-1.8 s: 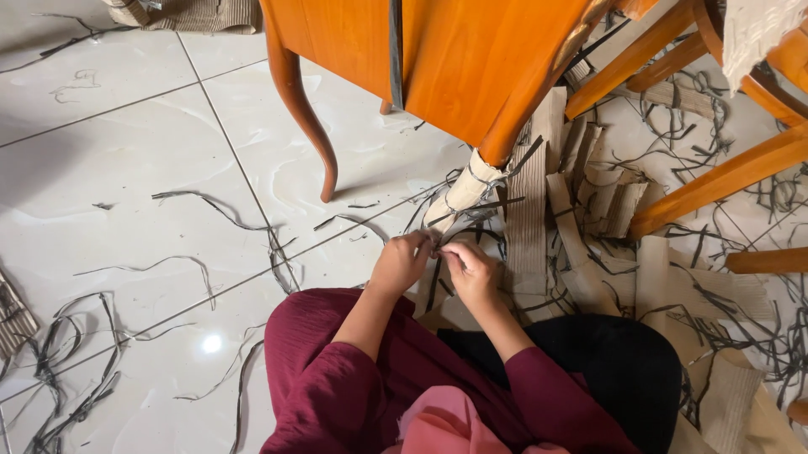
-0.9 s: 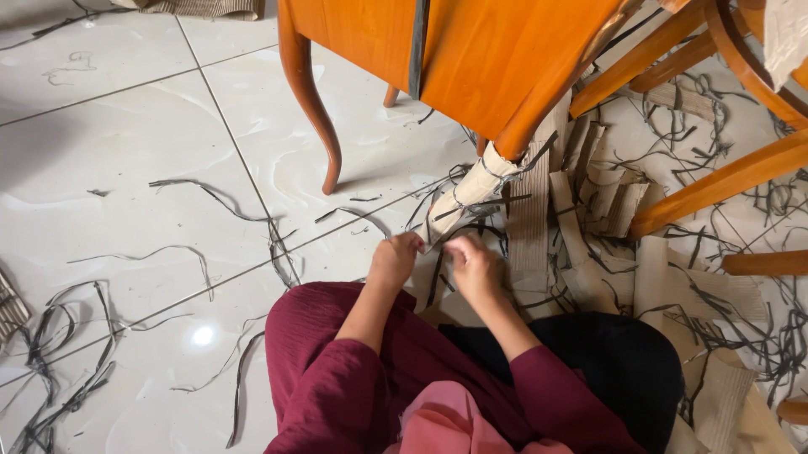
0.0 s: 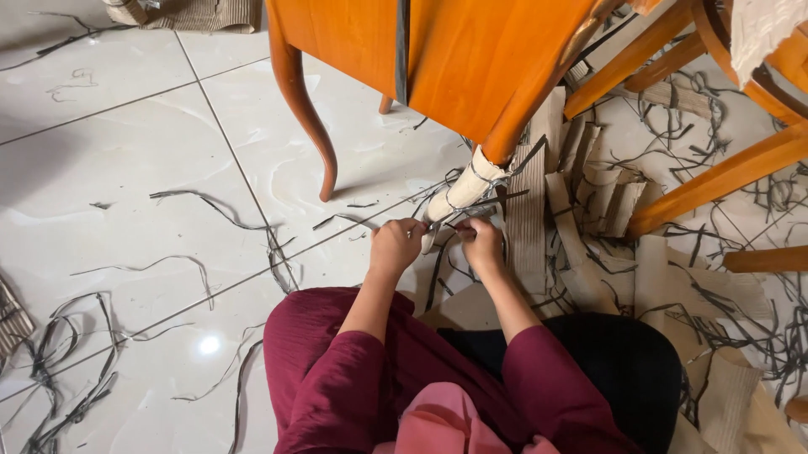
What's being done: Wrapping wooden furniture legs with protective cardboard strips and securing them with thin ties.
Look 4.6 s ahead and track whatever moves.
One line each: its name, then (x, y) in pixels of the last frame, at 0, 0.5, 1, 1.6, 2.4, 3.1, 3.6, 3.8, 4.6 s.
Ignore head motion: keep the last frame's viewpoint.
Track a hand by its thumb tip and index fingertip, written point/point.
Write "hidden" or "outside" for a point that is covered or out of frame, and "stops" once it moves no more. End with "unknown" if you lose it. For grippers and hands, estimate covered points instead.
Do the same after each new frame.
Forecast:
left hand: (420, 228)/(421, 233) (435, 233)/(430, 229) (437, 233)/(434, 227) (433, 243)/(435, 231) (433, 235)/(432, 235) (436, 235)/(434, 235) (434, 235)/(436, 236) (432, 239)/(435, 233) (422, 229)/(420, 227)
right hand: (459, 231)/(455, 229) (444, 261)/(443, 253) (438, 241)/(440, 241) (436, 241)/(441, 233) (442, 237)/(444, 233) (443, 232)/(446, 232) (443, 229)/(454, 228) (443, 237)/(451, 230) (463, 227)/(473, 224)

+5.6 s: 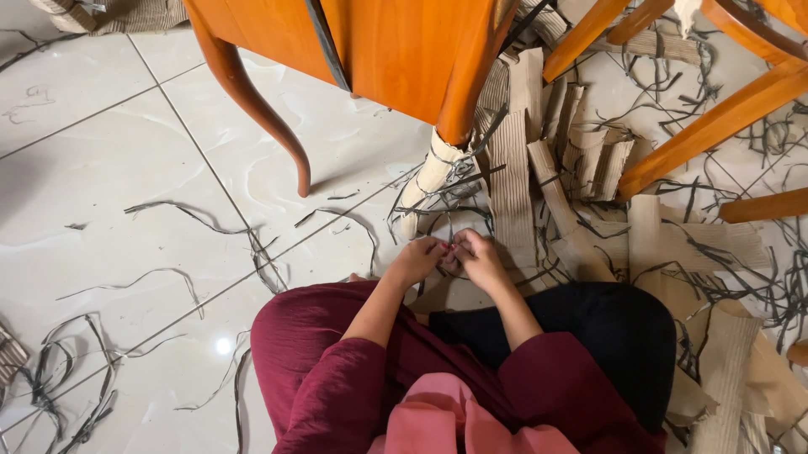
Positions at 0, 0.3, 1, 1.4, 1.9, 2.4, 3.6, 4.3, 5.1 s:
gray plastic tie: (436, 212) (422, 215) (415, 219) (416, 216) stops
left hand: (442, 248)/(443, 249) (431, 240)/(436, 244) (390, 227)/(392, 191) (399, 226)/(401, 228) (417, 261)/(416, 262) (420, 252)/(424, 254) (422, 247)/(428, 239) (416, 245)/(420, 234) (408, 243)/(401, 245)
right hand: (453, 250)/(449, 246) (458, 258)/(456, 252) (455, 209)/(450, 207) (449, 209)/(447, 209) (437, 242)/(433, 237) (444, 243)/(444, 237) (430, 251)/(430, 248) (428, 243)/(416, 235) (443, 247)/(434, 236)

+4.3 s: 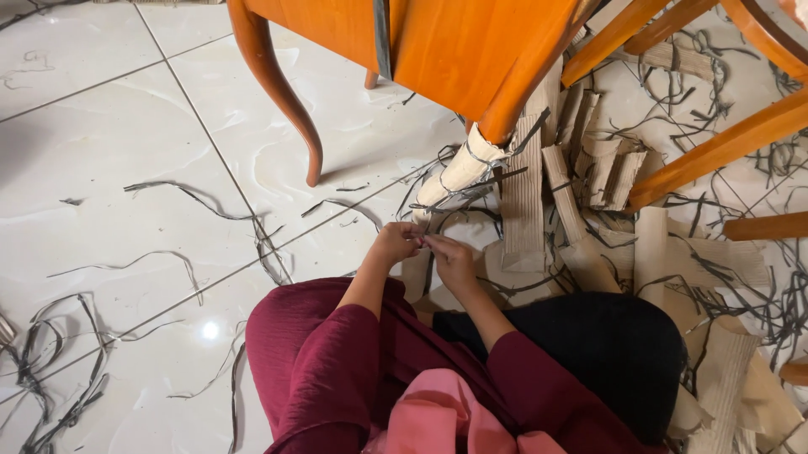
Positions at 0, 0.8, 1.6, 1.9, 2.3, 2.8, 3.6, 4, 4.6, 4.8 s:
gray plastic tie: (423, 237) (424, 236) (431, 226) (429, 223) (434, 223) (430, 236) (429, 227) stops
left hand: (418, 243)/(422, 232) (411, 240)/(404, 242) (386, 240)/(393, 231) (419, 224)/(414, 227) (419, 228)/(425, 229) (424, 227)/(422, 225) (427, 234)/(429, 228) stops
right hand: (433, 242)/(422, 233) (446, 247)/(438, 235) (471, 230)/(464, 229) (441, 224)/(442, 225) (450, 218)/(450, 224) (431, 244)/(428, 243) (435, 234)/(439, 227) (433, 234)/(434, 229) (436, 227)/(436, 228) (436, 227)/(432, 227)

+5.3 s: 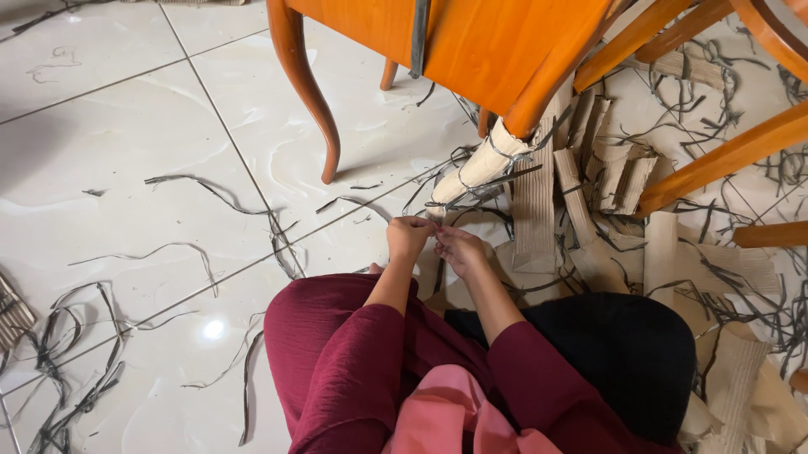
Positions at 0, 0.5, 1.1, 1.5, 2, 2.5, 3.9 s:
orange wooden cabinet: (444, 44) (444, 44) outside outside outside outside outside
gray plastic tie: (438, 227) (438, 219) (427, 200) stops
left hand: (430, 229)/(431, 227) (422, 215)/(422, 219) (457, 195)/(440, 165) (449, 183)/(439, 177) (390, 181)/(395, 175) (407, 214)/(346, 195) (352, 170)/(329, 160)
right hand: (439, 233)/(441, 227) (452, 226)/(451, 221) (444, 179)/(454, 150) (433, 182)/(445, 161) (375, 193)/(391, 193) (439, 188)/(436, 172) (497, 148)/(514, 147)

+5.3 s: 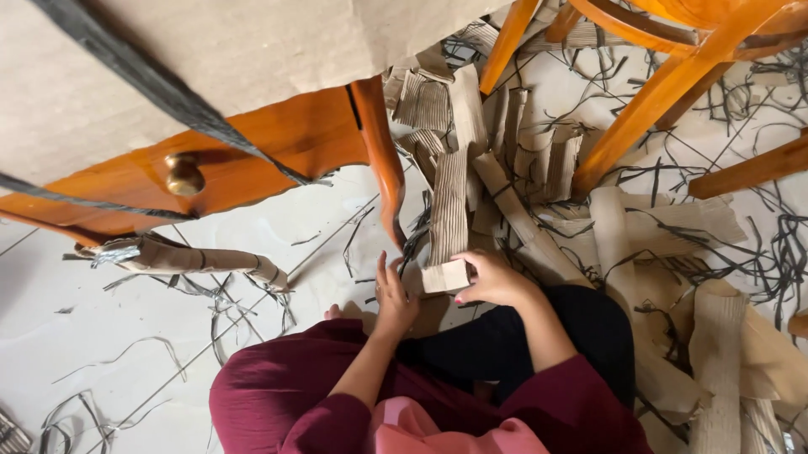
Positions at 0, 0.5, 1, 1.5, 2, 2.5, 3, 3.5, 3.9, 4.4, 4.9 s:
corrugated cardboard strip: (448, 227) (475, 238) (437, 237) (442, 201) (412, 199) (402, 187) (396, 194) (401, 191) (403, 193) (404, 187) (404, 183)
gray plastic tie: hidden hidden hidden hidden hidden hidden hidden hidden hidden (464, 228) (498, 232)
left hand: (409, 294)/(402, 257) (448, 319)/(467, 299) (409, 280)/(404, 276) (416, 232)/(401, 212) (393, 193)/(372, 196) (421, 188)/(381, 180) (426, 188)/(376, 193) (424, 186)/(387, 204) (426, 189)/(388, 204) (426, 189)/(389, 202) (429, 183)/(391, 196)
right hand: (459, 303)/(455, 260) (486, 249)/(494, 252) (453, 239)/(453, 239) (460, 214)/(458, 204) (434, 182)/(455, 169) (430, 180)/(428, 167) (450, 260)/(450, 249) (441, 254)/(444, 251) (447, 266)/(450, 267) (467, 233)/(474, 231) (503, 220)/(501, 232)

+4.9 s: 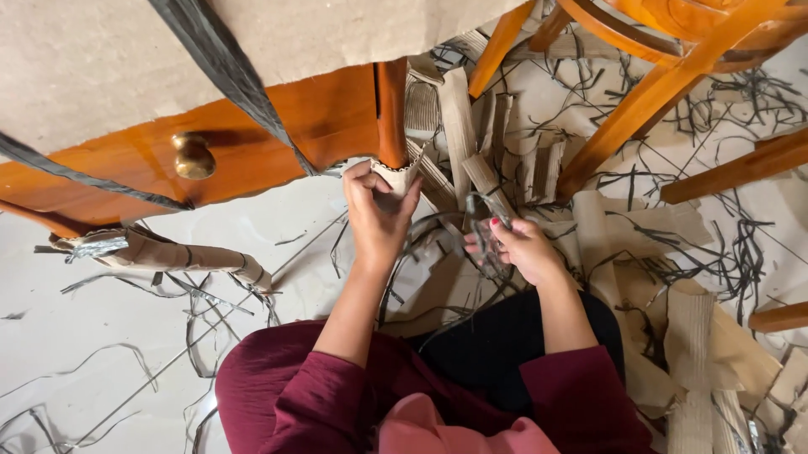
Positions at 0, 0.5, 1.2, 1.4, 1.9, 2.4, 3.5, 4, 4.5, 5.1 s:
corrugated cardboard strip: (396, 179) (396, 182) (402, 180) (402, 178) (405, 192) (412, 191) (386, 214) (398, 204) (395, 210) (396, 198)
gray plastic tie: (480, 230) (481, 213) (471, 175) (457, 161) (440, 158) (458, 164) (356, 180) (368, 179) (364, 180) (395, 190)
left hand: (419, 180)/(383, 192) (421, 180)/(383, 194) (425, 180)/(388, 192) (426, 180)/(388, 189) (441, 196)/(386, 164) (436, 195)/(390, 172) (358, 203)/(360, 190) (375, 236)/(377, 235) (320, 207)/(342, 216) (425, 250)/(428, 251)
right hand: (484, 217)/(481, 229) (489, 215)/(475, 226) (465, 177)/(463, 217) (462, 170)/(464, 208) (446, 161)/(450, 192) (491, 167)/(464, 195) (388, 182)/(428, 184) (391, 163)/(423, 186) (393, 164)/(427, 188) (404, 182)/(429, 180)

